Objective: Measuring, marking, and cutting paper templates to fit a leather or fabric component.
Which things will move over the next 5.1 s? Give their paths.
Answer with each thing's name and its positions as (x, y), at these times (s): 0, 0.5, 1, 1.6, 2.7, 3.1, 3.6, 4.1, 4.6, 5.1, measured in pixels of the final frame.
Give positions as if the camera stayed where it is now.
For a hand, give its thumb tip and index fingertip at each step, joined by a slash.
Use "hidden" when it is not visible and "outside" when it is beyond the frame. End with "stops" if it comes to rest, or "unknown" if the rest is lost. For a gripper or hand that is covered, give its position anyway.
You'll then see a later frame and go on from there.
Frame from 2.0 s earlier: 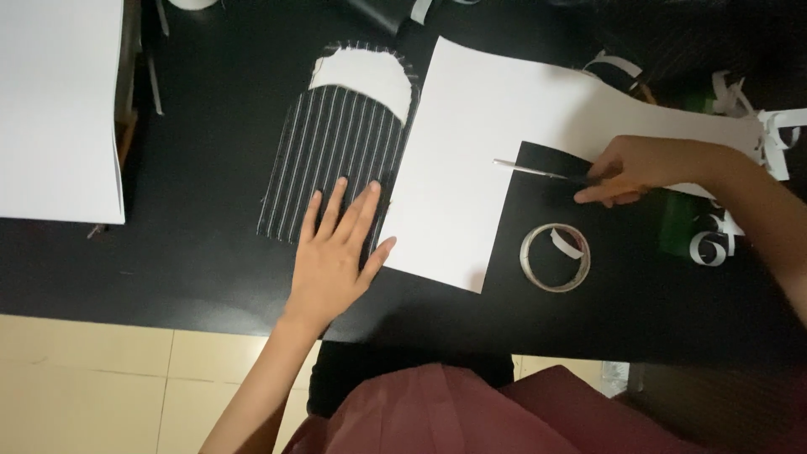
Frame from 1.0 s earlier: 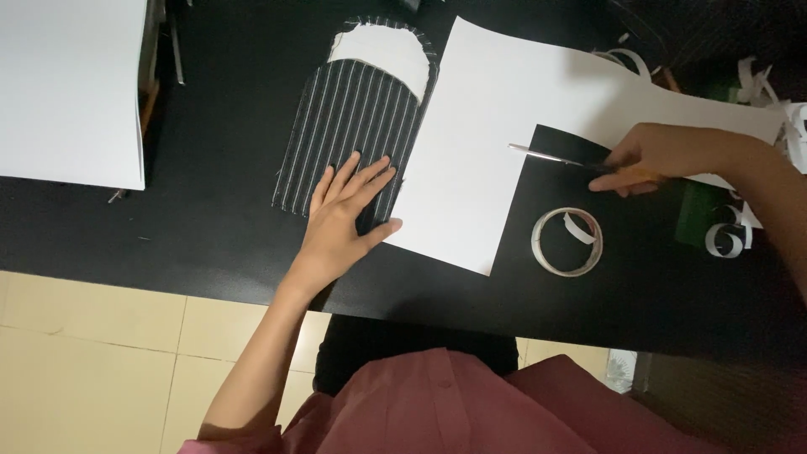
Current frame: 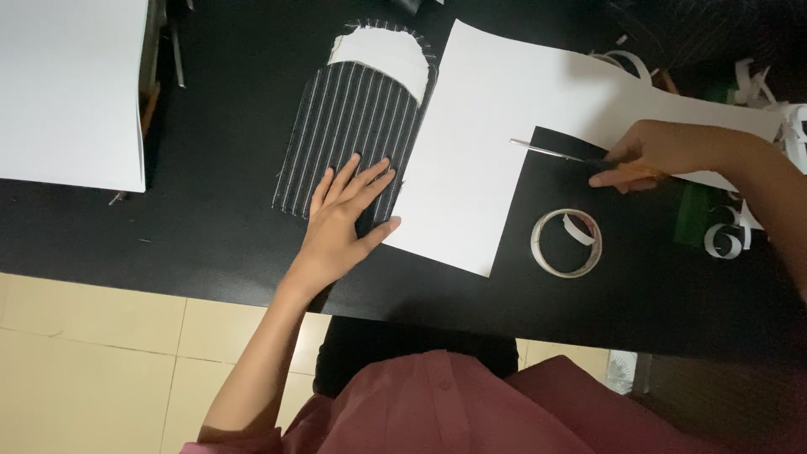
orange-handled scissors: (595, 163) (594, 162) (594, 162) (594, 153) (591, 143) (590, 143) (589, 143) (663, 110) (664, 102) (615, 113)
white paper sheet: (479, 143) (479, 143) (479, 143) (479, 143) (479, 143) (479, 143) (479, 143) (520, 52) outside outside
left hand: (396, 225)/(393, 172) (373, 209)/(391, 172) (394, 220)/(392, 172) (400, 227)/(396, 175) (402, 226)/(402, 178) (402, 227)/(401, 177) (401, 228)/(402, 178) (386, 195)/(385, 187) outside/(440, 4) outside/(359, 56)
right hand: (592, 184)/(628, 197) (590, 186)/(629, 198) (591, 185)/(629, 199) (591, 178)/(629, 189) (588, 165)/(628, 178) (587, 166)/(629, 178) (586, 170)/(630, 176) (644, 144)/(694, 169) (630, 132)/(630, 165) (559, 129)/(566, 183)

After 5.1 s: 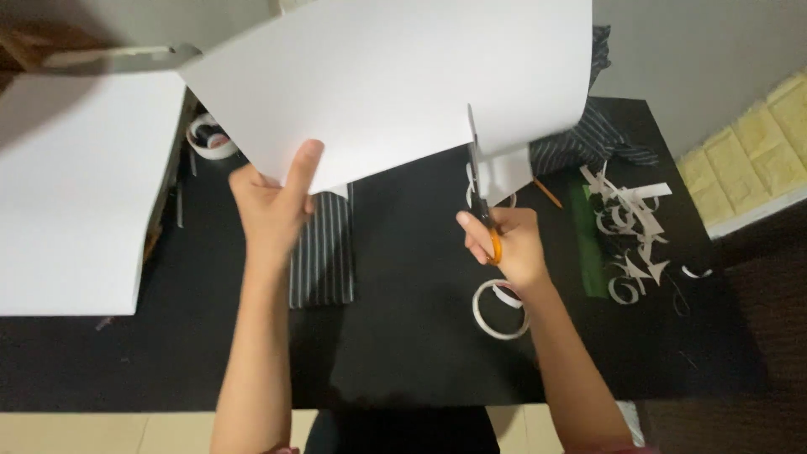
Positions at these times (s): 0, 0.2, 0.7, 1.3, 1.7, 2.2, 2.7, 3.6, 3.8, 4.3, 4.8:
orange-handled scissors: (483, 202) (466, 193) (446, 180) (438, 185) (440, 186) (452, 187) (452, 186) (460, 187) stops
white paper sheet: (366, 82) (368, 100) (363, 105) (361, 129) (363, 130) (378, 143) (377, 144) (382, 147) (381, 147) (378, 147) (383, 160)
left hand: (317, 145)/(318, 185) (317, 148)/(315, 187) (316, 155)/(314, 199) (322, 170)/(319, 209) (324, 171)/(322, 206) (342, 178)/(332, 218) (340, 179)/(331, 216) (347, 181)/(338, 218) (345, 181)/(335, 218) (345, 179)/(334, 217) (350, 187)/(341, 216)
right hand: (453, 216)/(469, 250) (446, 203)/(460, 242) (437, 202)/(448, 234) (432, 214)/(443, 241) (433, 214)/(445, 243) (439, 209)/(445, 237) (440, 207)/(446, 238) (443, 208)/(451, 240) (441, 209)/(449, 239) (441, 205)/(446, 236) (443, 210)/(455, 240)

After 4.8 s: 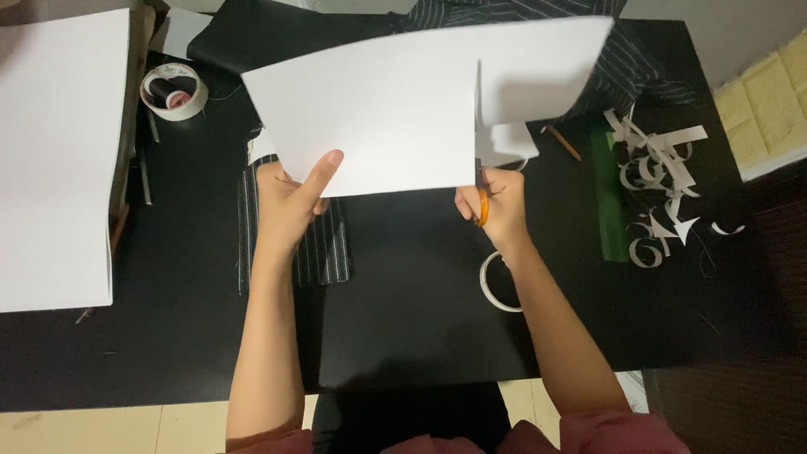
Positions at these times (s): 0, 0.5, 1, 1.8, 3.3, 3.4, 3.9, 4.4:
orange-handled scissors: (479, 175) (488, 171) (490, 167) (460, 189) (420, 235) stops
white paper sheet: (375, 117) (387, 130) (390, 134) (235, 168) (353, 254) (377, 254) (411, 267) (452, 223)
long white paper offcut: hidden hidden (558, 90) (448, 131) (795, 112) (745, 119) (660, 147) (653, 206)
left hand: (336, 156)/(328, 192) (349, 166)/(334, 207) (351, 168)/(336, 209) (304, 214)/(286, 208) (389, 305)/(360, 278) (404, 307)/(379, 303) (395, 304)/(379, 279) (444, 303)/(402, 273)
right hand: (448, 178)/(462, 212) (458, 171)/(472, 203) (460, 162)/(474, 199) (456, 186)/(467, 174) outside/(784, 39) outside/(788, 81) (688, 145)/(695, 147) (474, 243)/(466, 222)

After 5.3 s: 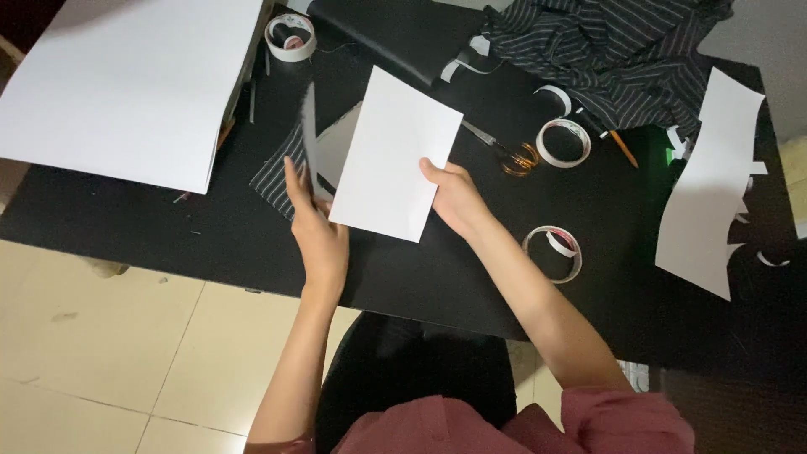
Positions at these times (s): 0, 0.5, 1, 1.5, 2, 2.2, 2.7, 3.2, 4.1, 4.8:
pinstriped fabric piece with white lining: (303, 161) (312, 158) (310, 172) (289, 180) (375, 94) (380, 96) (381, 102) (363, 119) (378, 118) (370, 163)
white paper sheet: (396, 154) (409, 152) (410, 177) (388, 153) (401, 161) (401, 161) (392, 166) (390, 168) (397, 179) (462, 192)
left hand: (330, 208)/(279, 159) (327, 207)/(292, 164) (294, 200)/(247, 170) (276, 194)/(209, 162) (339, 180)/(361, 152) (357, 183)/(352, 152) (353, 189)/(341, 155) (347, 188)/(329, 149) (321, 170)/(350, 160) (339, 188)/(348, 184)
right hand: (418, 155)/(409, 154) (431, 152)/(423, 149) (441, 164)/(436, 171) (418, 157)/(420, 162) (436, 152)/(430, 171) (436, 155)/(431, 157) (443, 164)/(457, 128) (439, 163)/(431, 141) (444, 149)/(423, 143) (491, 156)/(485, 156)

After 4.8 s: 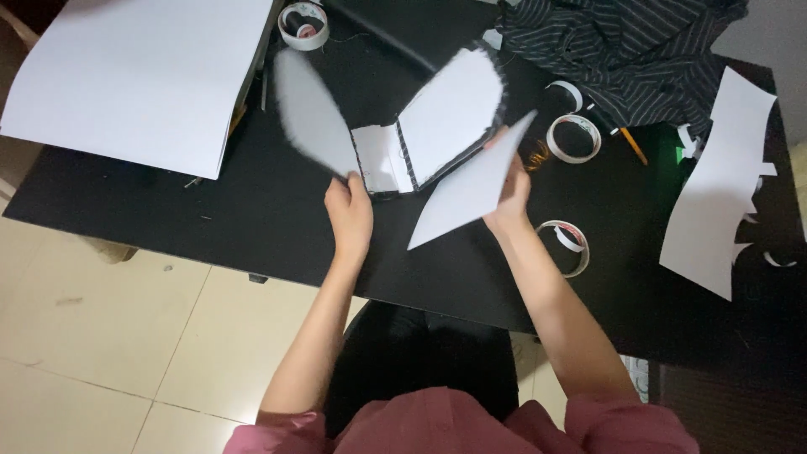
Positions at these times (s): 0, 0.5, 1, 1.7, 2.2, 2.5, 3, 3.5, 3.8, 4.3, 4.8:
pinstriped fabric piece with white lining: (382, 154) (396, 156) (404, 158) (402, 158) (402, 157) (399, 158) (390, 156) (386, 161) (366, 142) (389, 188) (386, 174)
white paper sheet: (474, 185) (486, 233) (444, 244) (444, 244) (446, 244) (447, 246) (438, 253) (436, 232) (422, 165) (413, 109) (330, 91)
left hand: (350, 179)/(358, 175) (360, 190)/(367, 192) (375, 199)/(378, 199) (374, 195)/(384, 210) (374, 194)/(386, 207) (369, 195)/(382, 203) (359, 192)/(370, 197) (352, 192)/(360, 197) (344, 175)/(332, 145) (376, 145)/(353, 160) (314, 150)/(326, 169)
right hand: (504, 149)/(498, 149) (574, 197)/(543, 204) (519, 210)/(502, 214) (453, 260)/(496, 210) (458, 254)/(502, 211) (462, 259)/(507, 219) (457, 336)/(444, 267) (474, 256)/(457, 246) (448, 145)/(455, 146) (438, 76)/(435, 64) (472, 225)/(462, 218)

